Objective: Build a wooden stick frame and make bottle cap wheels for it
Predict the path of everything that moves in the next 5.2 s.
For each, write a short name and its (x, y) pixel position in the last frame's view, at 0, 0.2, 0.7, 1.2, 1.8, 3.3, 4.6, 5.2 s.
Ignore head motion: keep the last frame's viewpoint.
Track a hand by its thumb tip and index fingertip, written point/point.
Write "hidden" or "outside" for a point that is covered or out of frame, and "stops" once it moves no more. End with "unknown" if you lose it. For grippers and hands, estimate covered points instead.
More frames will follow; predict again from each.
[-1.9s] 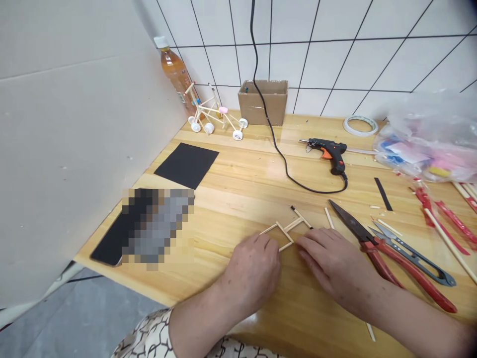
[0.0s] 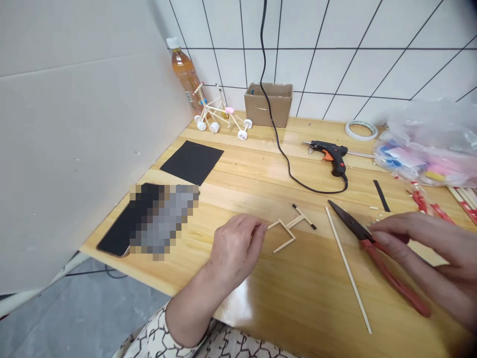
long wooden stick: (347, 266) (347, 266) (347, 266) (346, 267) (294, 294) (290, 279) (291, 285) (290, 285)
left hand: (262, 226)/(264, 230) (258, 224)/(259, 229) (252, 227)/(257, 230) (254, 237)/(254, 244) (246, 223)/(245, 226) (246, 223)/(246, 226) (252, 232)/(256, 235) (252, 231)/(255, 235)
right hand: (379, 239)/(372, 234) (386, 205)/(384, 206) (348, 207)/(348, 212) (344, 270)/(359, 283) (308, 298)/(308, 312) (300, 285)/(302, 294) (302, 289)/(303, 301) (300, 290)/(302, 300)

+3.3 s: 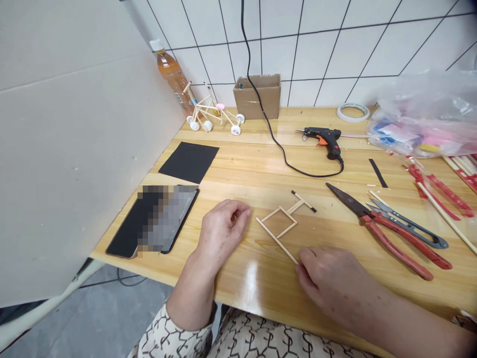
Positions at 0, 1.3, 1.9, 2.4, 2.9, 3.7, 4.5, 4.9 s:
long wooden stick: (295, 261) (296, 266) (296, 267) (296, 267) (295, 266) (296, 270) (286, 267) (292, 270)
short wooden stick: (286, 231) (286, 231) (286, 231) (286, 231) (286, 231) (286, 231) (287, 228) (306, 240)
left hand: (248, 212)/(247, 215) (254, 220)/(258, 223) (254, 220)/(258, 223) (254, 220)/(258, 222) (253, 219)/(257, 221) (263, 220)/(265, 222) (276, 233)/(276, 239) (293, 242)/(292, 250)
right hand: (305, 265)/(308, 273) (307, 269)/(309, 280) (306, 270)/(308, 279) (305, 269)/(307, 279) (305, 270)/(307, 279) (306, 275)/(305, 282) (314, 283)/(303, 286) (323, 287)/(315, 292)

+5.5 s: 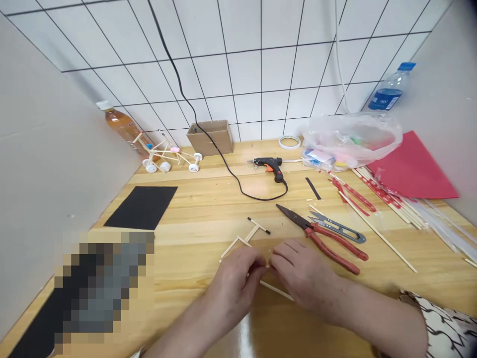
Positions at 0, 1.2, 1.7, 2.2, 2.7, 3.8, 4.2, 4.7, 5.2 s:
long wooden stick: (273, 287) (275, 291) (290, 266) (300, 224) (269, 204) (294, 203) stops
long wooden stick: (373, 228) (375, 229) (387, 226) (377, 220) (328, 252) (268, 275) (271, 251) (273, 252) (278, 257)
short wooden stick: (268, 265) (320, 216) (320, 216) (320, 216) hidden (319, 216) (319, 212) (285, 252) (289, 252)
left hand: (259, 266)/(262, 273) (261, 293)/(264, 300) (266, 278)/(275, 278) (285, 233)/(292, 231) (305, 221)/(305, 224) (282, 262)/(274, 264) (276, 252)/(274, 254) (275, 253)/(284, 254) (280, 259)/(288, 268)
right hand: (278, 267)/(274, 272) (351, 208)/(354, 210) (360, 193)/(361, 195) (366, 187)/(366, 185) (324, 213)/(327, 215) (328, 211)/(322, 212) (328, 211)/(329, 217) (295, 248)/(295, 247) (297, 247)/(293, 241)

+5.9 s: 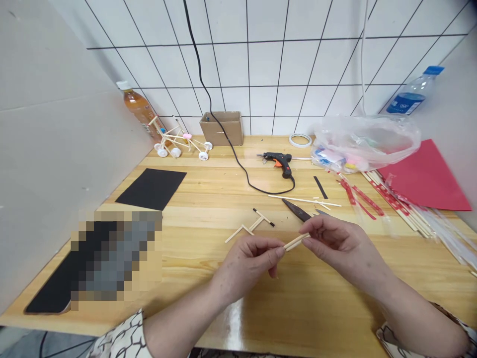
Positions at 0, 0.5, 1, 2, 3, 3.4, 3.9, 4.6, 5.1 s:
red-handled pliers: (307, 218) (307, 218) (307, 218) (307, 218) (307, 218) (315, 226) (307, 227) (295, 237) (286, 240)
long wooden stick: (283, 248) (284, 250) (283, 251) (275, 185) (259, 176) (251, 168) (270, 183) (281, 192) (289, 206)
short wooden stick: (297, 243) (298, 246) (296, 249) (301, 242) (260, 219) (250, 211) (258, 223) (259, 232) (264, 241)
left hand: (286, 250)/(290, 258) (289, 252)/(289, 266) (290, 254)/(288, 269) (286, 235)/(290, 225) (268, 210)/(272, 221) (260, 204)/(261, 212) (269, 216)/(270, 226) (272, 227)/(268, 239) (276, 237)/(272, 248)
right hand: (302, 239)/(301, 235) (304, 241)/(301, 235) (304, 241)/(301, 240) (297, 238)/(297, 252) (325, 244)/(335, 241) (327, 244)/(331, 248) (319, 249)/(309, 248) (319, 266)/(302, 245) (315, 270)/(300, 249)

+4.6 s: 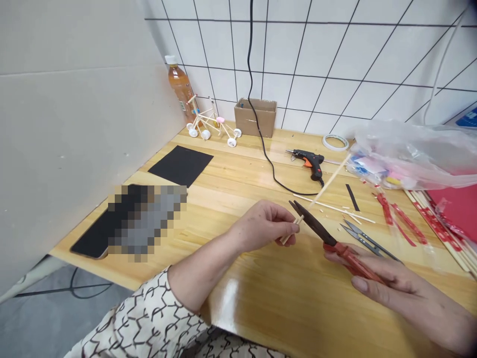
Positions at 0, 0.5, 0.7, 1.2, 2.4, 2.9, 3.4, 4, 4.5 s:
red-handled pliers: (335, 247) (324, 247) (323, 247) (323, 247) (324, 247) (328, 249) (331, 259) (335, 265) (358, 259)
long wooden stick: (319, 195) (325, 212) (324, 211) (323, 213) (323, 214) (329, 214) (331, 221) (295, 158) (295, 158)
short wooden stick: (292, 232) (296, 242) (295, 243) (295, 243) (294, 242) (297, 244) (298, 248) (306, 248) (304, 243)
left hand: (305, 229)/(297, 240) (306, 241)/(300, 251) (307, 242)/(300, 252) (306, 241)/(300, 251) (305, 240)/(300, 249) (308, 242)/(303, 250) (312, 247)/(304, 257) (315, 252)/(304, 261) (323, 241)/(309, 241)
right hand: (348, 282)/(329, 254) (343, 285)/(325, 258) (345, 287)/(326, 258) (342, 286)/(323, 267) (335, 277)/(326, 254) (337, 281)/(322, 248) (342, 288)/(319, 263) (348, 300)/(328, 281) (359, 279)/(362, 254)

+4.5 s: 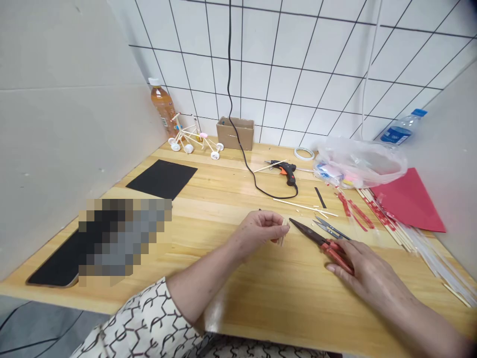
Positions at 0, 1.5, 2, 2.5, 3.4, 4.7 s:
long wooden stick: (271, 166) (274, 166) (274, 161) (275, 156) (299, 197) (299, 197)
short cut piece of wooden stick: (285, 231) (306, 232) (297, 232) (297, 231) (279, 249) (266, 208)
left hand: (296, 229)/(287, 233) (264, 169)/(261, 165) unknown
right hand: (330, 263)/(331, 243) (304, 235)/(306, 248) (296, 240)/(299, 251) (297, 240)/(301, 251) (277, 255)/(281, 266) (328, 249)/(334, 244)

